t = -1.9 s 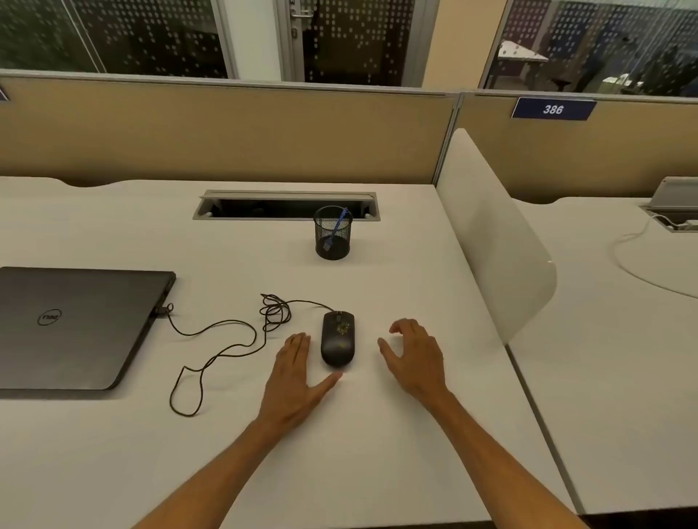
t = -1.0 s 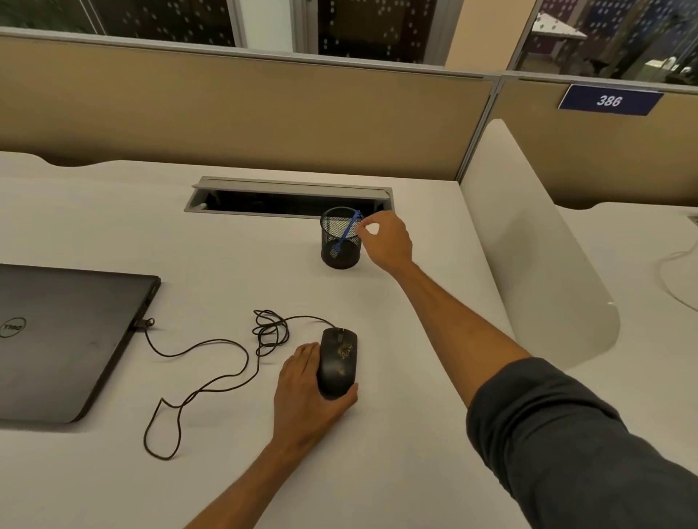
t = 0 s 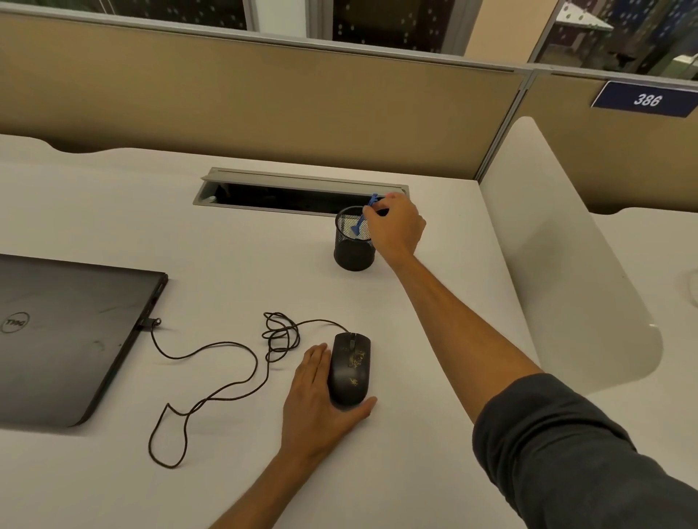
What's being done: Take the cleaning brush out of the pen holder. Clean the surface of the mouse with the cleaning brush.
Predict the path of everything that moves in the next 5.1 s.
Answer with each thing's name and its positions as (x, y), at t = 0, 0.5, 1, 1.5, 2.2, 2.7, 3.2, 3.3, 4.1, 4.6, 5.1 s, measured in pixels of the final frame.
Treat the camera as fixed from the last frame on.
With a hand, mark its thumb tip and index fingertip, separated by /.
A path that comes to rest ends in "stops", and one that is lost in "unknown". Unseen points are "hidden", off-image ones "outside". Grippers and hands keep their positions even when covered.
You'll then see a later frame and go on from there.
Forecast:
black wired mouse: (350, 369) (345, 371) (343, 393) (332, 491) outside outside outside outside outside outside outside
blue cleaning brush: (365, 214) (402, 233) (473, 344) (496, 523) outside outside outside outside outside outside hidden
left hand: (374, 399)/(326, 346) (373, 404)/(337, 362) (379, 460)/(332, 389) outside/(313, 513) outside outside outside outside outside outside outside
right hand: (367, 201)/(378, 203) (416, 218)/(422, 217) (489, 327)/(486, 323) (518, 498)/(532, 485) outside outside outside outside outside outside unknown

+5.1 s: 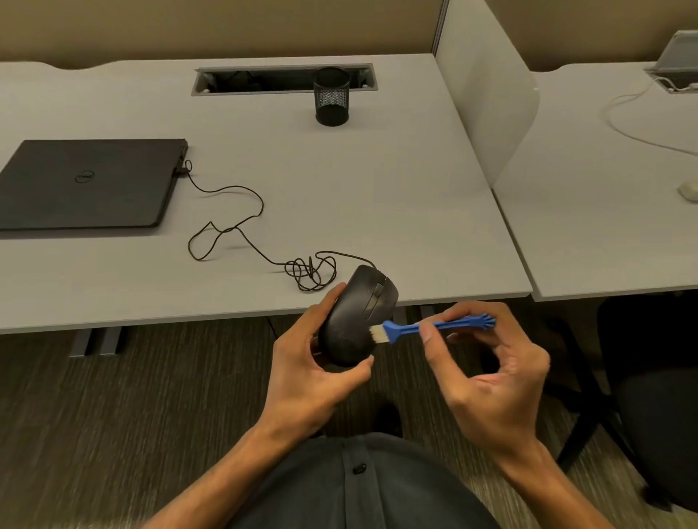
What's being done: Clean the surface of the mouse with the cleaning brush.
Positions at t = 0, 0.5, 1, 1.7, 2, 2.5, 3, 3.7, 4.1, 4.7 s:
black wired mouse: (358, 314) (363, 320) (362, 323) (363, 317) (363, 315) (368, 311) (368, 307) (369, 307) (371, 309) (374, 317)
blue cleaning brush: (432, 327) (408, 293) (381, 317) (399, 322) (428, 310) (439, 327) (430, 318) (444, 306) (439, 301) (466, 261)
left hand: (377, 359)/(344, 280) (384, 360)/(353, 282) (381, 364)/(351, 286) (380, 362)/(345, 286) (381, 360)/(344, 281) (382, 361)/(350, 281) (383, 356)/(351, 275) (385, 357)/(352, 276) (386, 358)/(356, 275) (390, 367)/(361, 281)
right hand: (427, 333)/(441, 314) (403, 294)/(420, 273) (377, 319)/(386, 296) (400, 326)/(409, 304) (426, 314)/(439, 294) (435, 330)/(444, 312) (427, 317)/(444, 298) (440, 306)/(457, 290) (438, 301)/(450, 283) (460, 260)/(480, 245)

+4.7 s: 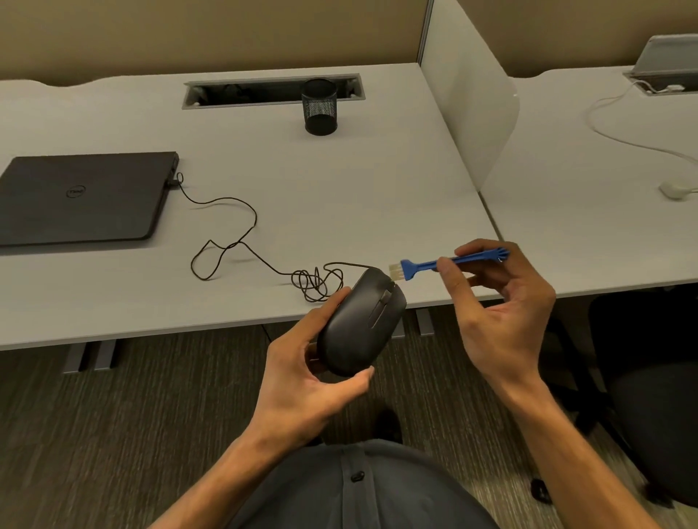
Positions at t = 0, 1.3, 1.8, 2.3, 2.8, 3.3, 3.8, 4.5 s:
blue cleaning brush: (448, 263) (435, 297) (454, 269) (454, 265) (433, 294) (465, 264) (462, 259) (406, 283)
left hand: (378, 370)/(348, 286) (380, 355)/(349, 275) (381, 357)/(350, 275) (383, 361)/(352, 277) (381, 364)/(349, 282) (385, 367)/(355, 281) (385, 368)/(355, 280) (380, 364)/(350, 285)
right hand: (443, 262)/(462, 247) (435, 293)/(443, 279) (455, 267)/(459, 253) (453, 261)/(455, 247) (430, 293)/(427, 285) (459, 262)/(463, 253) (459, 253)/(463, 243) (408, 283)/(401, 269)

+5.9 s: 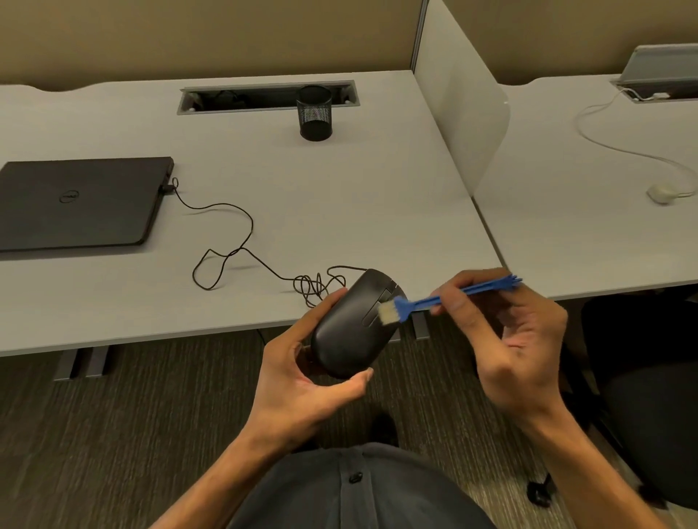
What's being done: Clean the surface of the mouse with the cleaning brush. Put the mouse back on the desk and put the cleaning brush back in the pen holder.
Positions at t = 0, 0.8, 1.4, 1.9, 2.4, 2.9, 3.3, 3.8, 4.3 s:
black wired mouse: (358, 323) (352, 322) (322, 295) (278, 202) (299, 137) (311, 172) (311, 169) (313, 180) (313, 180)
blue cleaning brush: (450, 296) (453, 282) (457, 266) (434, 243) (441, 162) (417, 126) (404, 116) (393, 106) (341, 99)
left hand: (373, 372)/(342, 285) (367, 371)/(336, 286) (341, 347)/(306, 271) (304, 238)/(262, 183) (323, 164)/(281, 126) (330, 192)/(302, 165) (330, 180)/(306, 167) (330, 189)/(303, 181) (294, 184)/(285, 186)
right hand: (449, 294)/(445, 287) (452, 270)/(451, 265) (459, 260)/(459, 250) (439, 243)/(440, 231) (450, 162)/(444, 153) (424, 126)/(418, 120) (412, 113)/(405, 109) (399, 104)/(393, 95) (343, 94)/(348, 92)

